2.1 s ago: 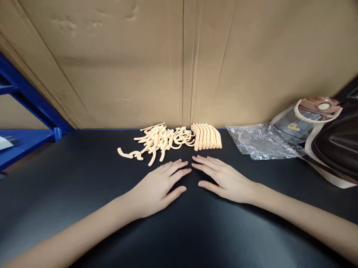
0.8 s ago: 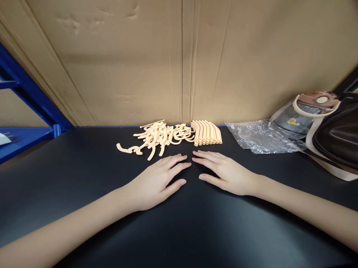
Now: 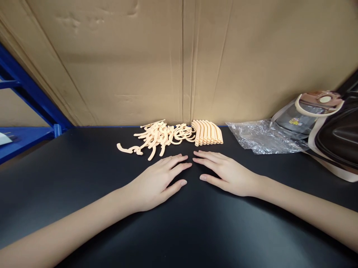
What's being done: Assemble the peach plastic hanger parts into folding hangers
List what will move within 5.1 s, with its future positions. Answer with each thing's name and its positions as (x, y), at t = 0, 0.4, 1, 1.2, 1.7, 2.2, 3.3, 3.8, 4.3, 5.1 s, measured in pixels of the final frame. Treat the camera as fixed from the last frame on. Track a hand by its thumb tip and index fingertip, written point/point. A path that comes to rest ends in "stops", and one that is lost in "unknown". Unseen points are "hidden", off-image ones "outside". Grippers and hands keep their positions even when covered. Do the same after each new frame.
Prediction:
peach S-curved hanger end piece: (129, 150) (130, 151) (130, 153) (125, 155) (180, 173) (193, 184) (189, 174) stops
peach S-curved hanger end piece: (151, 124) (151, 124) (151, 124) (151, 124) (151, 124) (151, 124) (151, 124) (153, 122) (152, 110) (177, 188)
left hand: (185, 183)/(192, 167) (147, 142)/(142, 138) (121, 155)/(119, 155) (119, 160)/(110, 161) (176, 178)/(168, 182) (187, 188)/(177, 190) (149, 128)/(147, 127) (148, 127)/(146, 125) (144, 114)/(147, 115) (179, 176)/(184, 179)
right hand: (201, 179)/(192, 160) (202, 178)/(193, 160) (201, 178)/(193, 160) (201, 178)/(193, 160) (206, 176)/(199, 153) (207, 179)/(199, 174) (203, 170)/(202, 172) (203, 169)/(201, 170) (203, 170)/(201, 170) (202, 174)/(196, 163)

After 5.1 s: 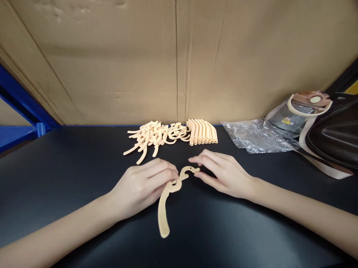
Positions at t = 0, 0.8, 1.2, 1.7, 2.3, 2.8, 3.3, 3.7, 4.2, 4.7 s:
peach S-curved hanger end piece: (167, 192) (175, 210) (187, 183) (184, 176) stops
peach hanger hook: hidden hidden hidden hidden hidden hidden hidden hidden (180, 129) (191, 181)
left hand: (171, 178)/(176, 182) (182, 198)/(188, 199) (164, 177)/(177, 178) (173, 180)/(178, 181) (173, 180)/(181, 180) (173, 181)/(181, 181) (171, 179)/(181, 178) (170, 180)/(180, 178) (165, 170)/(174, 161) (170, 179)/(180, 173)
right hand: (195, 175)/(189, 163) (196, 191)/(195, 188) (203, 176)/(210, 184) (197, 174)/(200, 172) (197, 173)/(194, 170) (196, 173)/(192, 167) (185, 128)/(184, 130) (179, 126)/(180, 130) (177, 123)/(182, 125) (201, 171)/(203, 174)

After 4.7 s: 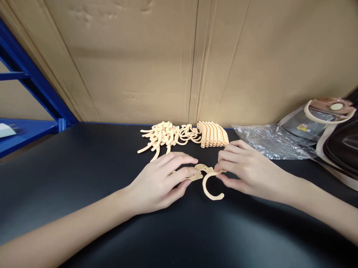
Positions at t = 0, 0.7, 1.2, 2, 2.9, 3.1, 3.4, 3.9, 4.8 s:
peach S-curved hanger end piece: (196, 170) (196, 170) (196, 170) (196, 170) (196, 170) (196, 170) (196, 170) (196, 170) (204, 188)
peach S-curved hanger end piece: (197, 176) (197, 176) (197, 176) (197, 176) (197, 176) (197, 176) (197, 176) (197, 176) (204, 195)
peach hanger hook: (206, 182) (191, 196) stops
long peach hanger arm: hidden hidden hidden hidden hidden hidden (225, 126) (223, 164) (198, 166)
long peach hanger arm: hidden hidden hidden hidden hidden hidden (227, 125) (225, 161) (199, 161)
left hand: (188, 179)/(198, 174) (189, 181)/(197, 181) (188, 181)/(196, 183) (189, 181)/(195, 184) (189, 182)/(194, 184) (188, 183)/(194, 184) (189, 182)/(194, 183) (190, 181)/(200, 176) (195, 200)/(206, 189)
right hand: (218, 173)/(219, 176) (214, 162)/(214, 161) (213, 131)/(219, 129) (214, 130)/(219, 133) (213, 131)/(216, 130) (212, 132)/(218, 134) (219, 124)/(221, 118) (226, 166)/(216, 150) (201, 167)/(200, 163)

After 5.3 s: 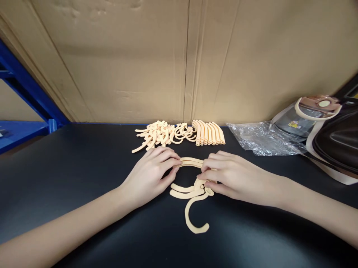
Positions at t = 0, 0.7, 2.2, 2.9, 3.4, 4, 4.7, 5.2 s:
peach S-curved hanger end piece: (191, 188) (191, 188) (191, 188) (191, 188) (191, 188) (191, 188) (195, 182) (191, 174)
peach S-curved hanger end piece: (194, 194) (197, 186) (198, 161) (196, 174) (188, 171) stops
long peach hanger arm: (191, 164) (193, 168) (192, 169) (172, 179) (159, 174) (169, 169) (177, 180) (175, 176)
left hand: (178, 167)/(184, 167) (176, 166)/(173, 169) (181, 160)/(174, 164) (179, 150)/(177, 164) (180, 150)/(180, 159) (178, 168)/(164, 178) (185, 183)/(181, 185) (182, 179)/(180, 179)
right hand: (205, 184)/(208, 189) (212, 187)/(213, 188) (206, 160)/(202, 154) (203, 170)/(199, 168) (205, 170)/(196, 170) (207, 178)/(202, 172) (213, 186)/(217, 185) (207, 177)/(211, 175)

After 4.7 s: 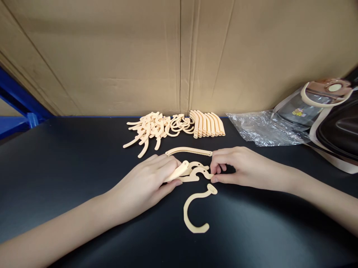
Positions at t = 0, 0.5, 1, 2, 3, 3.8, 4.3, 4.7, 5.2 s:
peach S-curved hanger end piece: (192, 177) (187, 169) stops
peach hanger hook: (187, 203) (187, 203) (189, 199) (211, 149) (209, 150) (209, 151) (211, 147) (214, 146) (211, 143)
long peach hanger arm: (172, 176) (171, 171) (171, 170) (183, 192) (190, 188) (146, 166) (143, 165) (138, 168) (184, 181)
left hand: (181, 178)/(176, 181) (178, 175)/(176, 174) (177, 172)/(172, 176) (178, 191)/(177, 198) (188, 188)/(189, 186) (181, 186)/(203, 180) (175, 183)/(199, 177) (175, 180)/(197, 168) (181, 185)/(195, 173)
right hand: (212, 181)/(217, 179) (206, 171)/(210, 169) (211, 193)/(215, 197) (205, 174)/(205, 175) (206, 170)/(207, 175) (206, 171)/(208, 178) (205, 167)/(210, 173) (204, 168)/(210, 172) (209, 167)/(207, 170)

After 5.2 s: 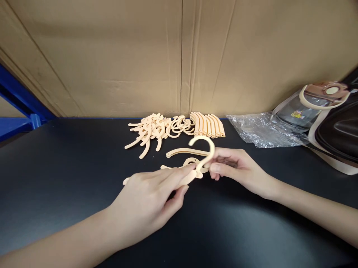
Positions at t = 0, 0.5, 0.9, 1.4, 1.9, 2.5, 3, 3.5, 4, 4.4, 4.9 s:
peach hanger hook: (211, 144) (167, 131) (161, 133) (168, 135) (183, 143) (183, 139) (188, 135) (196, 146) (201, 156) (197, 160) (199, 152)
long peach hanger arm: (185, 181) (150, 186) (144, 189) (145, 191) (149, 203) (153, 192) (165, 174) (120, 176) (124, 172) (131, 170) (192, 196)
long peach hanger arm: (190, 150) (191, 152) (200, 155) (199, 161) (200, 167) (200, 171) (200, 172) (202, 177) (206, 171) (200, 174) (207, 154)
left hand: (182, 185)/(195, 173) (176, 157)/(172, 147) (167, 145)/(174, 154) (170, 147)/(180, 146) (183, 164)/(195, 164) (185, 166)/(192, 171) (178, 162)/(188, 167) (181, 181)/(186, 167) (187, 189)/(188, 173) (189, 200)/(190, 183) (187, 197)/(192, 195)
right hand: (209, 167)/(207, 170) (209, 154)/(201, 151) (221, 144)/(213, 148) (207, 162)/(201, 161) (205, 169)/(208, 167) (204, 175)/(209, 171) (202, 172)/(208, 176) (202, 177)/(207, 175) (216, 164)/(219, 159) (206, 183)/(196, 175) (210, 164)/(206, 166)

